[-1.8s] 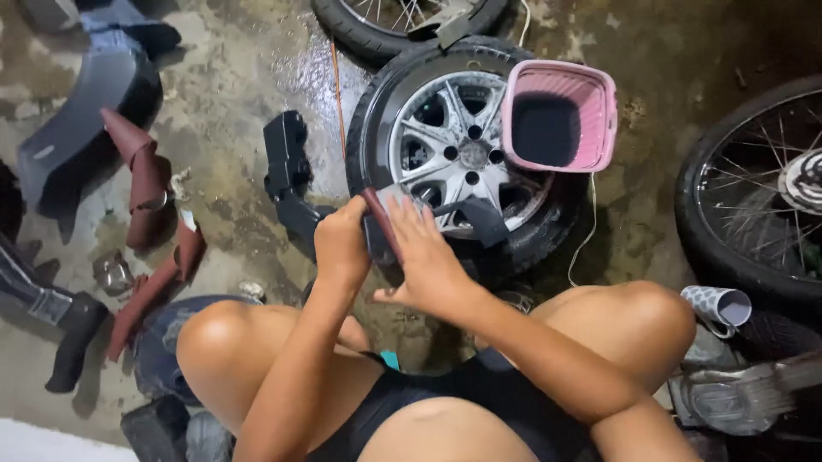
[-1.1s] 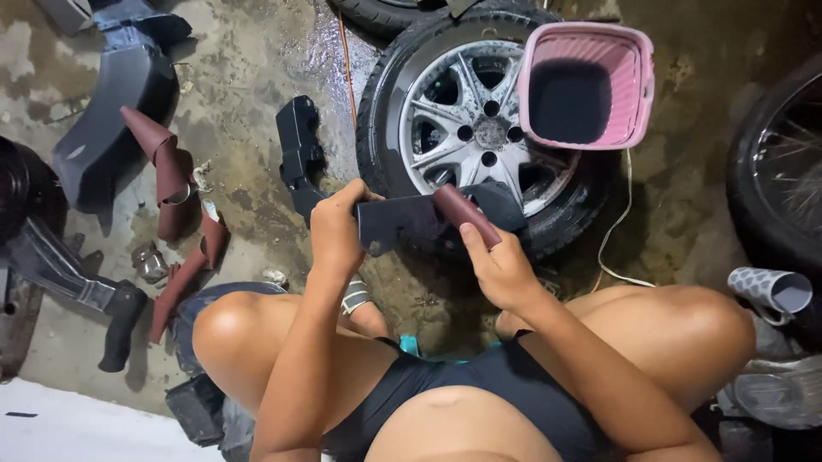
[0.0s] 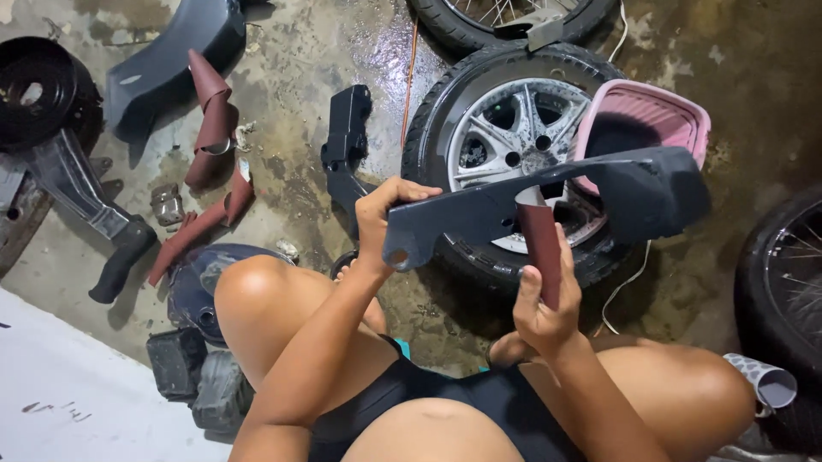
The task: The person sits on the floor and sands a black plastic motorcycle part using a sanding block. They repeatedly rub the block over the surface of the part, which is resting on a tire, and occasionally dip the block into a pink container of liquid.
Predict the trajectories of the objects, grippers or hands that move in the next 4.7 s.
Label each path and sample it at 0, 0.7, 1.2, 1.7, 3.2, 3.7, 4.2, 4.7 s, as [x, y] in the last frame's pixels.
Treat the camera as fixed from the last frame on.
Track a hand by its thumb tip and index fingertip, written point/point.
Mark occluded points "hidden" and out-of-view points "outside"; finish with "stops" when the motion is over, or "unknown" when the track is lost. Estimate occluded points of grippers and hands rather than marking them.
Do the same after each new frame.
black plastic chain guard: [533, 186] [537, 196] [529, 204] [508, 206] [380, 188] [416, 161] [395, 156] [399, 157]
folded maroon sandpaper: [539, 244] [517, 234] [502, 229] [468, 212] [405, 181] [432, 136] [436, 161] [436, 159]
left hand: [437, 198]/[424, 203] [452, 202]/[439, 206] [464, 209]/[451, 209] [436, 212]/[427, 212] [354, 173]/[361, 155] [400, 122]/[407, 121] [376, 119]/[387, 111] [378, 124]/[410, 64]
right hand: [531, 271]/[554, 230] [515, 269]/[523, 227] [490, 254]/[507, 213] [419, 296]/[450, 218] [400, 261]/[389, 184] [405, 228]/[429, 131] [399, 257]/[412, 165] [395, 265]/[412, 162]

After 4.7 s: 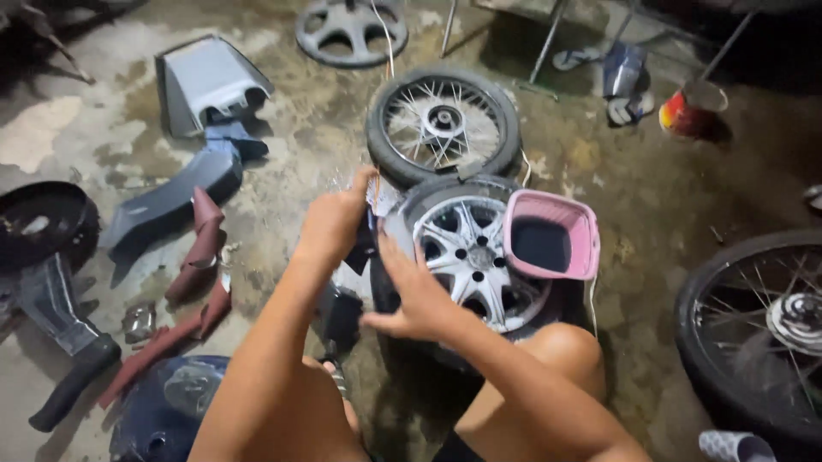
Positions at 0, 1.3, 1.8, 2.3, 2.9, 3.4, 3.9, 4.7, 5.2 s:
black plastic chain guard: [365, 237] [365, 244] [368, 253] [361, 246] [354, 245] [362, 189] [455, 175] [517, 186] [516, 194]
folded maroon sandpaper: [392, 234] [391, 236] [387, 216] [386, 242] [383, 252] [482, 220] [540, 196] [584, 198] [541, 227]
left hand: [348, 215]/[370, 173] [349, 218]/[365, 181] [348, 229]/[364, 198] [344, 223]/[360, 176] [335, 223]/[342, 181] [311, 189]/[315, 182] [381, 188]/[369, 169] [441, 177]/[435, 173] [448, 184]/[443, 175]
right hand: [363, 325]/[374, 237] [354, 332]/[371, 235] [363, 305]/[373, 226] [366, 339]/[373, 253] [397, 313]/[368, 254] [474, 247]/[476, 199] [505, 237]/[537, 195] [572, 225]/[587, 214] [545, 258]/[539, 226]

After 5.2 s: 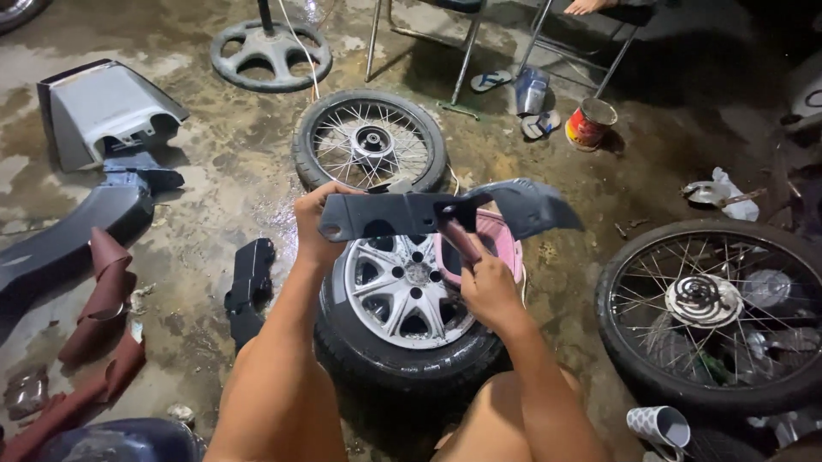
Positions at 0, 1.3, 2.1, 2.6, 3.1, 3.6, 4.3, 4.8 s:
black plastic chain guard: [437, 212] [348, 216] [345, 236] [369, 258] [356, 266] [413, 259] [366, 251] [269, 273]
folded maroon sandpaper: [464, 241] hidden [472, 243] [465, 224] [353, 267] [353, 264] [386, 224] [408, 230]
left hand: [371, 207]/[365, 198] [276, 207]/[281, 210] [287, 226]/[293, 221] [309, 251]/[314, 245] [344, 265]/[341, 257] [337, 264]/[343, 253] [325, 250]/[334, 229] [231, 262]/[238, 244]
right hand: [470, 271]/[462, 240] [463, 249]/[467, 250] [449, 255]/[473, 242] [454, 245]/[462, 219] [362, 285]/[356, 281] [355, 281]/[347, 264] [383, 245]/[380, 223] [400, 254]/[399, 229]

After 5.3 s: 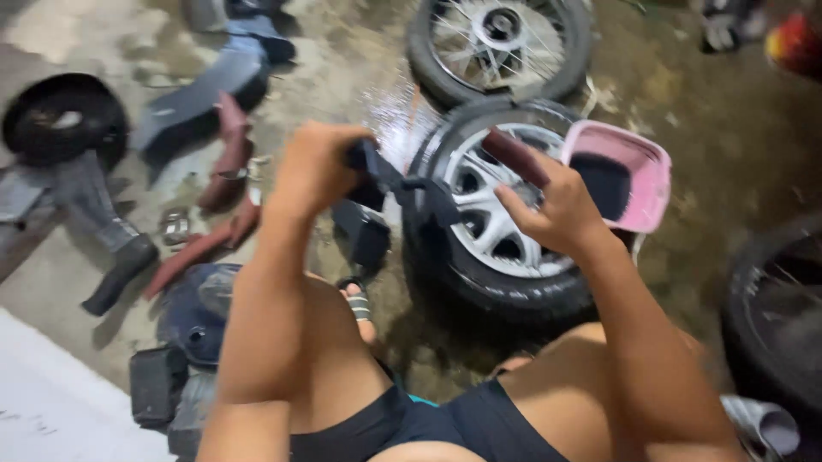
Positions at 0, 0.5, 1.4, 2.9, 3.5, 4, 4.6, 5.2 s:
black plastic chain guard: [392, 181] [397, 170] [455, 173] [450, 189] stops
folded maroon sandpaper: [516, 157] [419, 181] [487, 155] [487, 179] [482, 170] stops
left hand: [350, 171]/[369, 147] [371, 164]/[397, 134] [431, 140]/[478, 62] [477, 129]/[433, 154] [459, 111]/[447, 143] stops
right hand: [482, 184]/[487, 143] [384, 254]/[407, 142] [421, 232]/[465, 129] [468, 171]/[478, 153] [421, 216]/[470, 123] [424, 212]/[474, 122] [423, 218]/[463, 128] [431, 214]/[473, 121]

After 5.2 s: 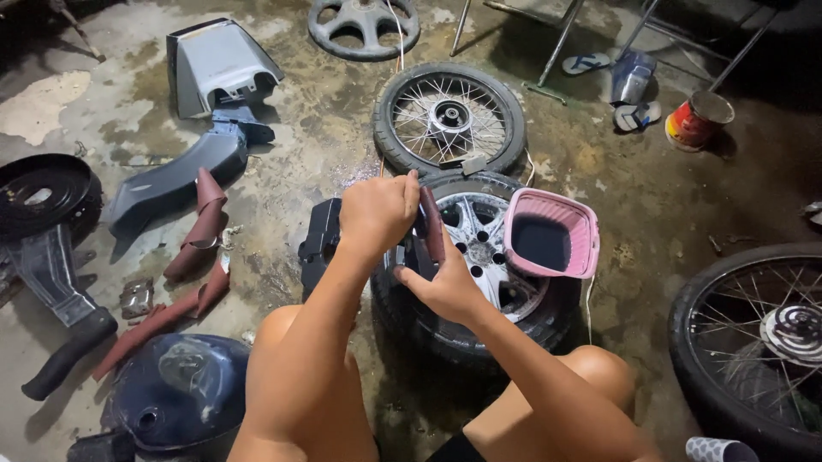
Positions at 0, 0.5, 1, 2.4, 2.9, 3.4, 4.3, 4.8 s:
black plastic chain guard: [411, 249] [411, 248] [411, 241] [401, 241] [403, 250] [409, 249] [396, 237] [407, 236]
left hand: [413, 179]/[404, 207] [411, 176]/[403, 204] [412, 171]/[402, 201] [404, 176]/[389, 205] [410, 182]/[397, 215] [420, 181]/[406, 210] [398, 170]/[385, 205] [417, 171]/[401, 201]
right hand: [393, 261]/[424, 185] [391, 259]/[421, 184] [385, 258]/[416, 179] [384, 284]/[394, 230] [377, 267]/[403, 194] [384, 265]/[424, 176] [363, 278]/[403, 186] [371, 267]/[421, 183]

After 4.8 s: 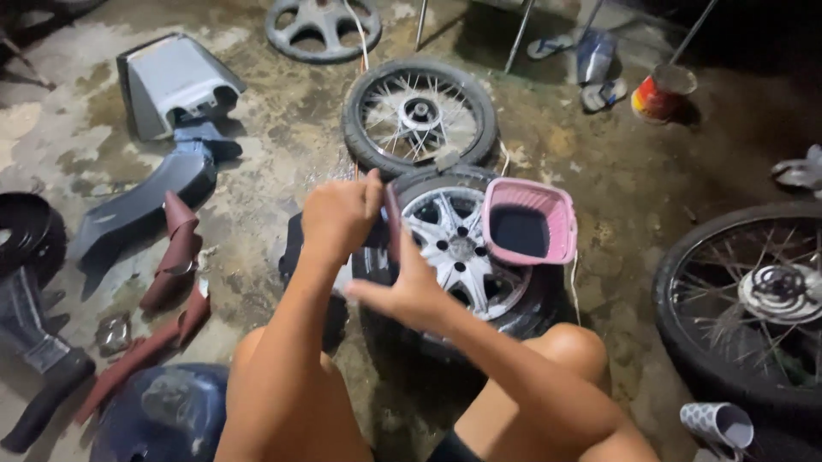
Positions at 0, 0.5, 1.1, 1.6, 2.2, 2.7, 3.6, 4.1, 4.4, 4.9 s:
black plastic chain guard: [376, 244] [374, 241] [368, 237] [364, 240] [373, 256] [374, 250] [368, 256] [347, 259] [332, 263] [362, 226]
folded maroon sandpaper: [392, 221] [385, 223] [382, 243] [376, 244] [385, 230] [381, 222] [377, 217] [424, 211] [463, 207] [540, 193]
left hand: [378, 177]/[367, 208] [367, 181]/[360, 217] [360, 181]/[352, 216] [357, 180]/[347, 216] [368, 190]/[358, 218] [370, 192]/[361, 221] [371, 203]/[362, 219] [330, 216]/[335, 221] [318, 292]/[301, 236] [307, 247]/[325, 223]
right hand: [334, 285]/[380, 190] [340, 285]/[367, 196] [334, 324]/[367, 227] [329, 322]/[361, 218] [327, 297]/[368, 210] [332, 278]/[375, 182] [359, 244]/[367, 197] [446, 177]/[416, 199] [481, 184]/[477, 201] [538, 179]/[536, 186]

